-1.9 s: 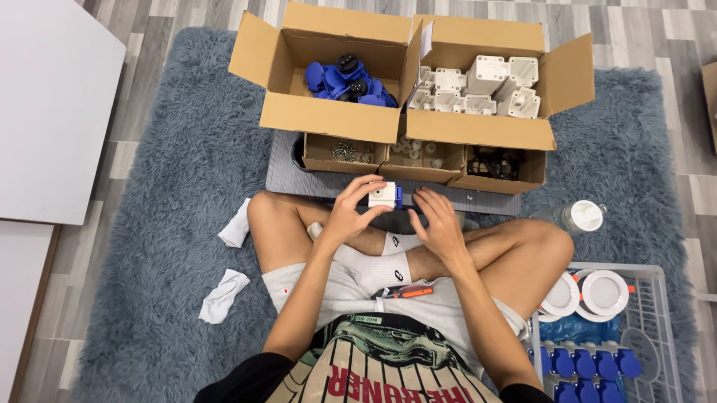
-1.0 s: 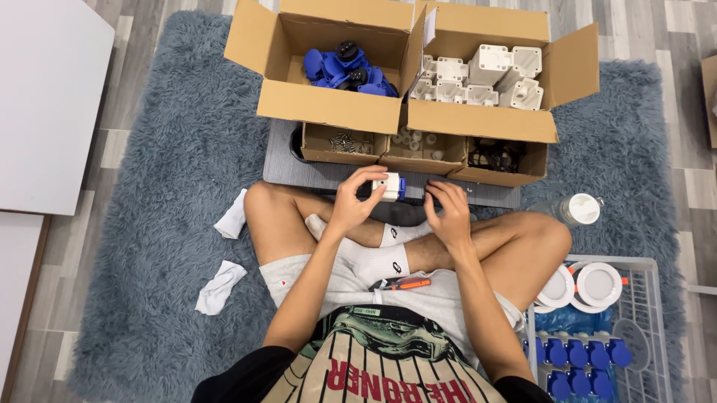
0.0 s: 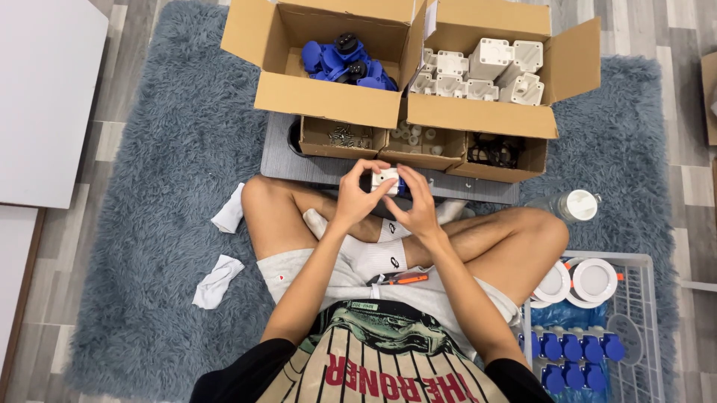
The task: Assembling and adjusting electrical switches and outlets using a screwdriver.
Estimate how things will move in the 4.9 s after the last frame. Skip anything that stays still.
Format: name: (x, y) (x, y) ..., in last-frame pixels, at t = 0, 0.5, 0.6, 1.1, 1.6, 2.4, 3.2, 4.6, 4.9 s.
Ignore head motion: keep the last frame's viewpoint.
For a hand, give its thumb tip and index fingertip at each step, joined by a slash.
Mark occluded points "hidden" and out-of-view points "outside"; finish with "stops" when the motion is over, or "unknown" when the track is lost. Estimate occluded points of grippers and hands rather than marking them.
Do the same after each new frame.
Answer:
orange-handled screwdriver: (395, 279) (395, 279) (395, 279) (395, 279) (395, 279) (395, 279) (409, 275) (404, 256) (411, 252)
left hand: (394, 182)/(380, 176) (382, 181)/(384, 172) (387, 181)/(380, 172) (383, 181)/(386, 170) (388, 183)/(386, 170) (415, 153)/(421, 147) (411, 287)/(418, 274) (403, 268)/(409, 251) (413, 264)/(421, 246)
right hand: (384, 194)/(398, 168) (383, 193)/(399, 168) (383, 193)/(399, 168) (384, 192)/(399, 168) (384, 193)/(400, 167) (384, 193)/(400, 169) (399, 197)/(422, 167) (418, 265)/(419, 257) (423, 262)/(422, 244)

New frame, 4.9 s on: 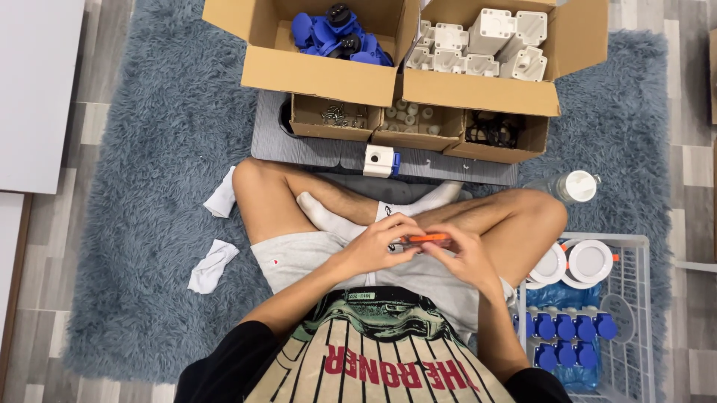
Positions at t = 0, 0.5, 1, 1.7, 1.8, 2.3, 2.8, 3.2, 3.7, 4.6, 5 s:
orange-handled screwdriver: (412, 240) (439, 222) (463, 197) (459, 192) (457, 192) (453, 193) (453, 190) stops
left hand: (414, 251)/(422, 233) (399, 225)/(404, 219) (395, 185)/(397, 163) (393, 178)/(394, 165) (393, 178)/(393, 166) (389, 179)/(399, 155) stops
right hand: (423, 248)/(423, 230) (472, 217)/(467, 210) (509, 204)/(507, 198) (502, 196)/(499, 192) (502, 194)/(496, 190) (483, 198)/(480, 191) (478, 197)/(481, 187) (483, 190)/(481, 188) (482, 189)/(477, 191) (480, 196)/(485, 185) (487, 186)/(485, 183)

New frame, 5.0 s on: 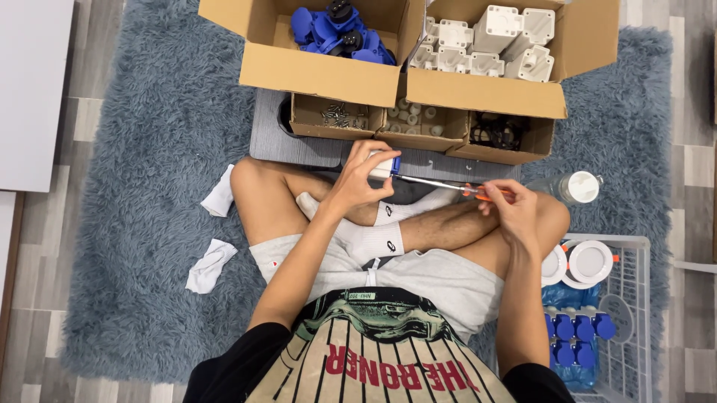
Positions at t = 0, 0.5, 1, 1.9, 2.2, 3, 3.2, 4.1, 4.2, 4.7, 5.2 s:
orange-handled screwdriver: (459, 188) (457, 190) (460, 187) (457, 189) (459, 189) (473, 189) (480, 188) (524, 191) (524, 191) (532, 196) (525, 199)
left hand: (390, 181)/(398, 153) (390, 181)/(398, 153) (390, 179)/(398, 152) (389, 178)/(398, 151) (390, 177)/(399, 150) (389, 157)/(392, 156) (350, 121)/(348, 122) (468, 244)/(485, 232) (465, 245)/(479, 234) (464, 246)/(491, 233) (462, 247)/(476, 240)
right hand: (488, 184)/(486, 181) (489, 183)/(481, 190) (482, 197)/(486, 187) (488, 184)/(481, 186) (487, 193)/(484, 186) (504, 198)/(500, 191) (513, 197)/(508, 190) (550, 204)/(539, 192) stops

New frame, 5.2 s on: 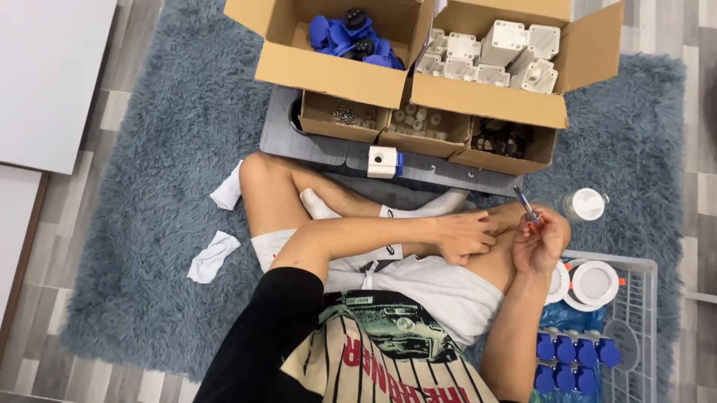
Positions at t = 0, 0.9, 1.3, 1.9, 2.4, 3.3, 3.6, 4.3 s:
orange-handled screwdriver: (529, 212) (536, 209) (534, 194) (477, 193) (475, 196) (464, 195) stops
left hand: (463, 256)/(477, 250) (459, 258)/(457, 252) (379, 183)/(381, 189) (397, 174)/(391, 137) (384, 175)/(397, 153) (405, 182)/(401, 158) (402, 173)/(404, 159) (401, 173)/(402, 163)
right hand: (556, 221)/(546, 210) (556, 225)/(549, 209) (544, 222)/(548, 204) (523, 209)/(523, 201) (524, 205)/(519, 201) (510, 199)/(506, 196) (507, 200)/(504, 196) (495, 203)/(492, 201)

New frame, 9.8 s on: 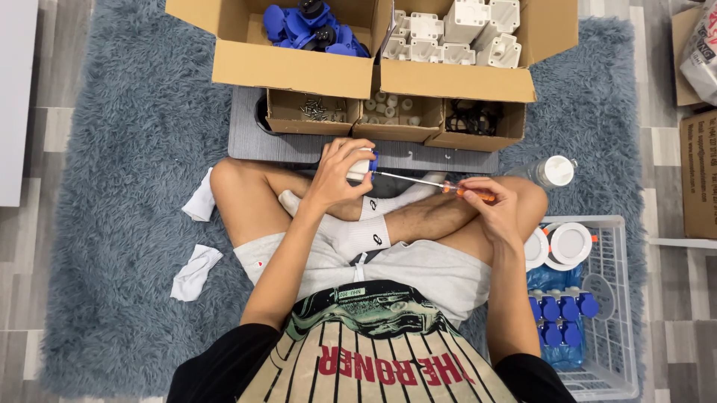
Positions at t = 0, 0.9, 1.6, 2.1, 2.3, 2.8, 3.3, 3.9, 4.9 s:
orange-handled screwdriver: (438, 185) (440, 185) (444, 185) (447, 184) (448, 185) (446, 183) (456, 179) (456, 180) (449, 179)
left hand: (370, 176)/(375, 158) (372, 175)/(377, 157) (383, 172)/(382, 160) (387, 175)/(384, 168) (386, 173)/(385, 167) (384, 162)/(384, 158) (354, 143)/(353, 139) (325, 112)/(318, 113) (364, 161)/(367, 144)
right hand: (463, 191)/(465, 185) (467, 190)/(465, 183) (470, 193)/(470, 186) (473, 195)/(475, 187) (474, 196)/(476, 188) (476, 195)/(475, 187) (486, 192)/(485, 184) (486, 192)/(485, 184) (481, 193)/(479, 182)

